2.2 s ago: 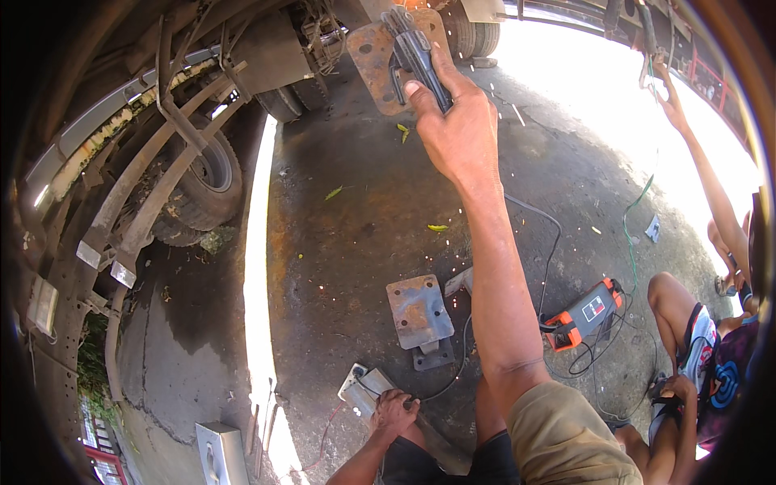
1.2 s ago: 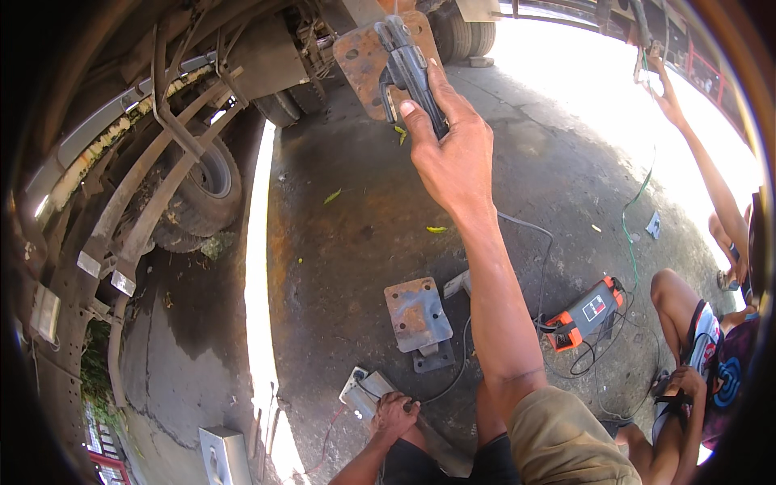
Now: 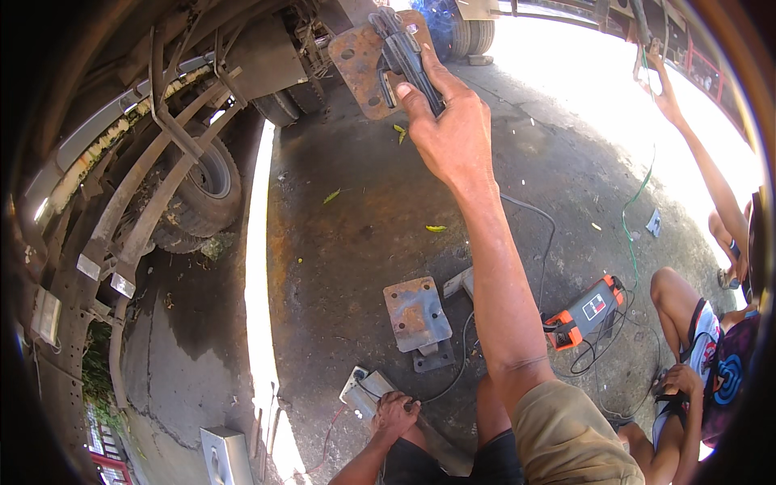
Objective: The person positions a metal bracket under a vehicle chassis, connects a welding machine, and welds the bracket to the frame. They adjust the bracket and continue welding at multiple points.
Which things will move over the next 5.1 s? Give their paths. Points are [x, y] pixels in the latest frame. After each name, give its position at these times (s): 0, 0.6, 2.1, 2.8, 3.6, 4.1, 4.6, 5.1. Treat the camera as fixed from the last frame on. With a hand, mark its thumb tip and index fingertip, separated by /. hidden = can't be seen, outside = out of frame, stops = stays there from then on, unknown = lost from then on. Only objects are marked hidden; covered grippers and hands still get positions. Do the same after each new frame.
right hand: [405, 89]/[427, 56] [404, 89]/[428, 55] [405, 84]/[428, 50] [402, 77]/[426, 43] [400, 71]/[426, 44] [401, 70]/[427, 42] [401, 68]/[427, 37] [415, 83]/[436, 50]

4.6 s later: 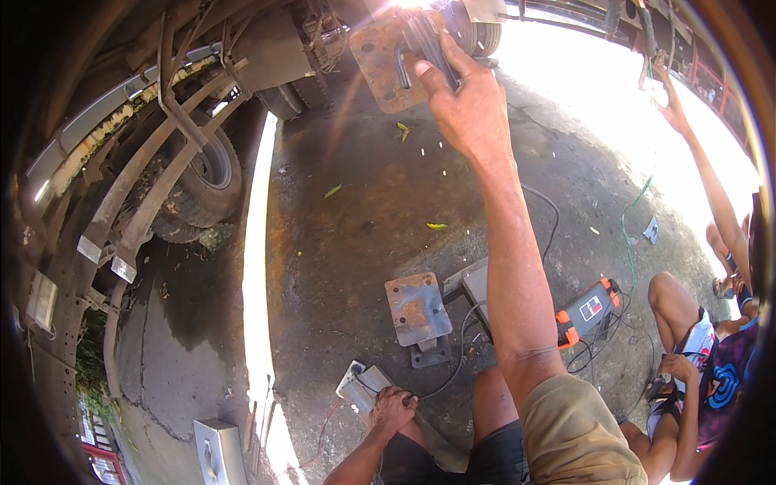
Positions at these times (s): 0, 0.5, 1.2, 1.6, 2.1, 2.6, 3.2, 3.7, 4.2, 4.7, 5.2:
right hand: [418, 66]/[443, 38] [431, 81]/[451, 51] [424, 64]/[450, 38] [421, 62]/[448, 37] [424, 60]/[446, 33] [422, 59]/[445, 34] [425, 58]/[446, 31] [426, 71]/[444, 39] [419, 60]/[441, 33] [422, 58]/[442, 29] [420, 50]/[438, 22]

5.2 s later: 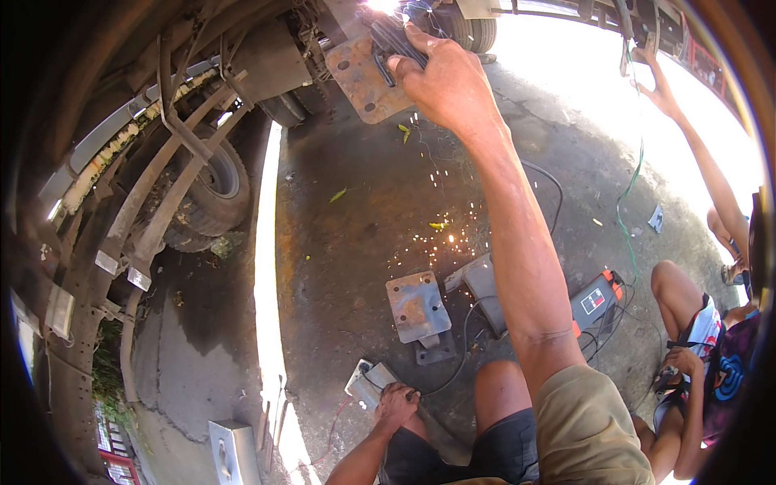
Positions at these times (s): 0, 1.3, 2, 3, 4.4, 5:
black welding electrode holder: [393, 41] [396, 43] [480, 243] [486, 282] [463, 262] [459, 279]
steel bracket with rusty gray four-hole plate: [420, 314] [420, 314] [420, 314] [377, 314] outside outside
left hand: [416, 394]/[411, 391] [420, 392]/[414, 389] [405, 376]/[399, 376] [357, 300]/[361, 305] outside outside
right hand: [394, 62]/[412, 30] [420, 69]/[423, 39] [496, 271]/[498, 228] [499, 304]/[502, 275] [471, 283]/[474, 259] [468, 297]/[469, 270]

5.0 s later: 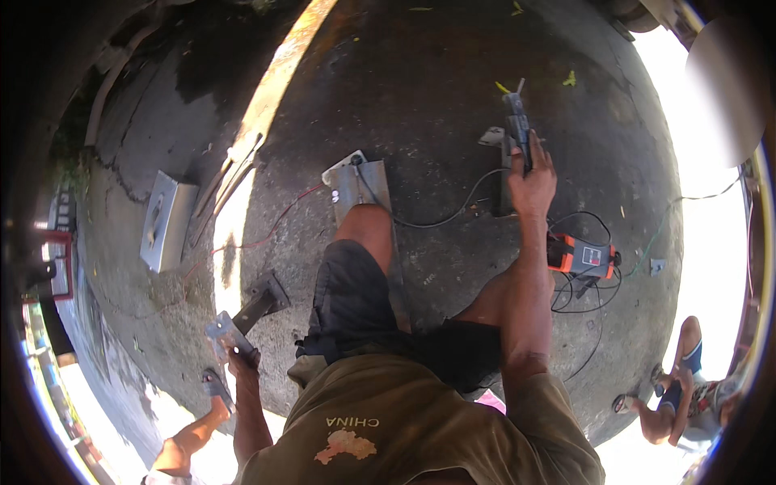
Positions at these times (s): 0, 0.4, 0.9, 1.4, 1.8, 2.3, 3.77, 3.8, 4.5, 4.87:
black welding electrode holder: [519, 127] [507, 127] [529, 125] [516, 116] [522, 117] [530, 117] hidden hidden hidden hidden
left hand: [226, 343]/[242, 342] [232, 331]/[233, 332] [228, 337]/[234, 333] [229, 337]/[214, 338] [222, 346]/[212, 347] [219, 345]/[219, 347] [405, 224]/[391, 201] stops

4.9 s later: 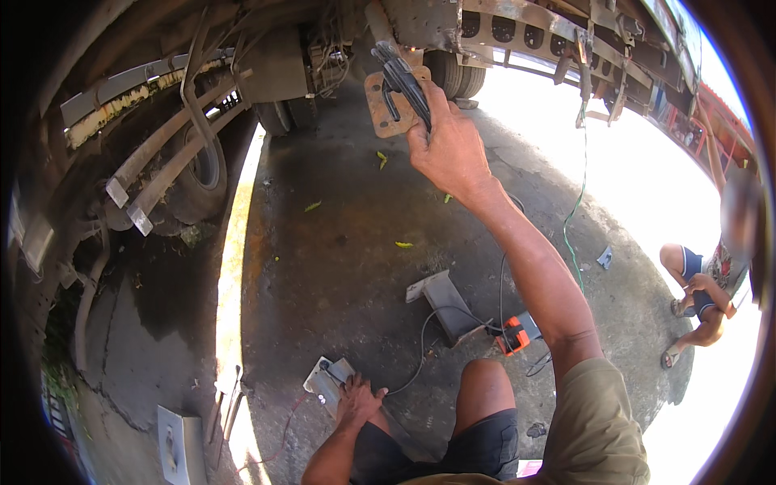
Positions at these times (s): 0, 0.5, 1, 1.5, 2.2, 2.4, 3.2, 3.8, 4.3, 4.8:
black welding electrode holder: [401, 79] [386, 51] stops
right hand: [421, 122]/[428, 82] [389, 90]/[411, 55] [389, 91]/[409, 57] [394, 85]/[406, 54] [400, 85]/[412, 56] [399, 88]/[409, 57] [383, 88]/[408, 58] [396, 89]/[408, 57] stops

